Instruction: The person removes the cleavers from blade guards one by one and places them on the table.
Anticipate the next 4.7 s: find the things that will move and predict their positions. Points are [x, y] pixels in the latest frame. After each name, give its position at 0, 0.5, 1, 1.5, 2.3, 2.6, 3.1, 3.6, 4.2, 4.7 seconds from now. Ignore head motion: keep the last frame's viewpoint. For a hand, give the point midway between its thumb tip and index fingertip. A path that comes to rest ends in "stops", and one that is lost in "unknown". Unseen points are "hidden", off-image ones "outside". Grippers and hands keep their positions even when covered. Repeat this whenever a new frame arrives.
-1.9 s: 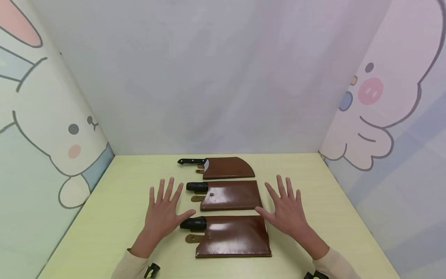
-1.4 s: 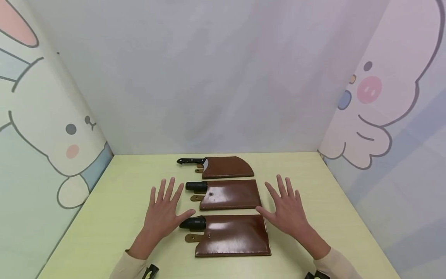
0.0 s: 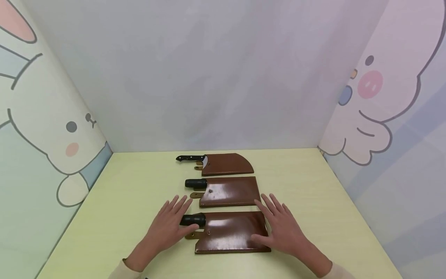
left hand: [193, 215] [196, 219] [197, 224] [197, 226] [198, 227] [198, 225] [198, 228] [197, 225] [195, 225] [191, 226]
right hand: [254, 221] [249, 234] [247, 235] [248, 236] stops

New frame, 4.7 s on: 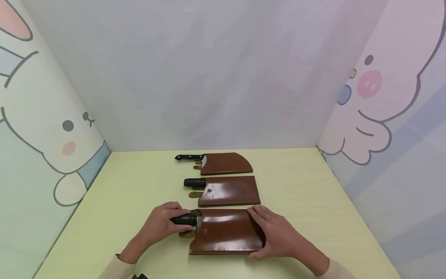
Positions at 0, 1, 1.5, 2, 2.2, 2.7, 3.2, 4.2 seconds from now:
black-handled cleaver: [187, 220] [192, 225] [191, 228] [189, 228] [188, 227] [186, 230] [185, 230] [181, 232]
brown leather blade guard: [229, 232] [236, 231] [243, 230] [246, 230] [248, 229] [252, 231] [256, 231] [268, 233]
left hand: [190, 225] [184, 225] [177, 225] [173, 225] [172, 224] [169, 226] [165, 228] [156, 229]
right hand: [250, 234] [256, 234] [262, 234] [266, 233] [267, 233] [271, 234] [275, 234] [287, 236]

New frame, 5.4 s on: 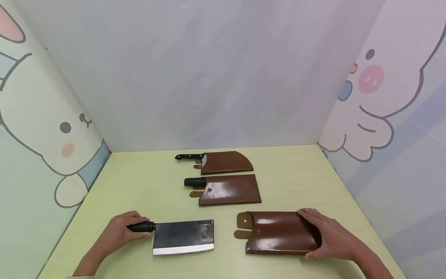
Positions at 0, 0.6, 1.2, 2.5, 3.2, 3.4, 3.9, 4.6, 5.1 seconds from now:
left hand: [147, 233] [148, 234] [150, 234] [153, 205] [182, 186] [192, 185] [199, 184] stops
right hand: [302, 237] [301, 235] [300, 236] [291, 211] [267, 193] [258, 193] [248, 192] [246, 192] [244, 192]

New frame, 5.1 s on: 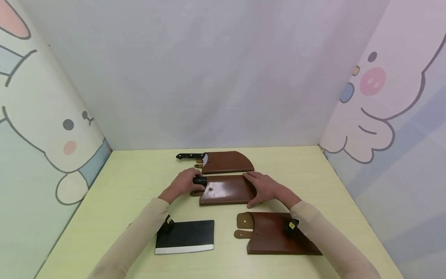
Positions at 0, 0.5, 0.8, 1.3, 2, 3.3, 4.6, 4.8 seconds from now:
left hand: [202, 185] [202, 186] [201, 186] [201, 183] [201, 182] [197, 186] [194, 185] [193, 185]
right hand: [245, 191] [245, 191] [245, 191] [246, 189] [248, 187] [250, 192] [255, 193] [256, 193]

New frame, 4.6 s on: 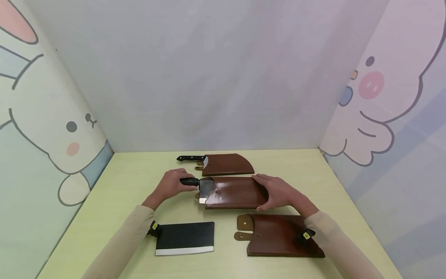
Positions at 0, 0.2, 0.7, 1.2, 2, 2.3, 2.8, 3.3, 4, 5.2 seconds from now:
black-handled cleaver: [200, 187] [200, 187] [200, 188] [199, 189] [197, 190] [196, 190] [195, 190] [193, 189] [192, 190] [185, 189]
brown leather blade guard: [238, 192] [239, 192] [241, 192] [243, 192] [245, 192] [245, 191] [247, 191] [248, 191] [251, 191] [258, 191]
left hand: [194, 187] [193, 187] [191, 186] [189, 187] [184, 187] [183, 187] [180, 186] [178, 186] [174, 187] [162, 188]
right hand: [255, 194] [256, 195] [257, 194] [259, 194] [261, 193] [262, 193] [264, 193] [265, 193] [268, 193] [276, 194]

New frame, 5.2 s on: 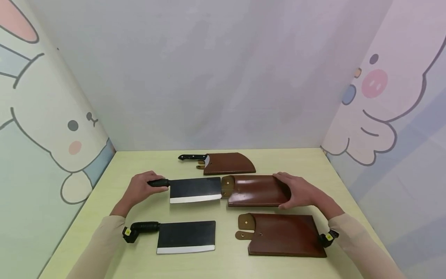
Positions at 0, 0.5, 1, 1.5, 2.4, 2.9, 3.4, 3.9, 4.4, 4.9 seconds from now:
black-handled cleaver: [186, 188] [183, 191] [181, 194] stops
brown leather blade guard: [260, 191] [266, 191] [267, 191] stops
left hand: [163, 187] [160, 189] [159, 192] [159, 192] [160, 194] [160, 194] [160, 193] [172, 179] [186, 164] [190, 158]
right hand: [277, 193] [284, 193] [285, 193] [285, 194] [285, 198] [286, 198] [286, 194] [277, 182] [262, 169] [248, 159]

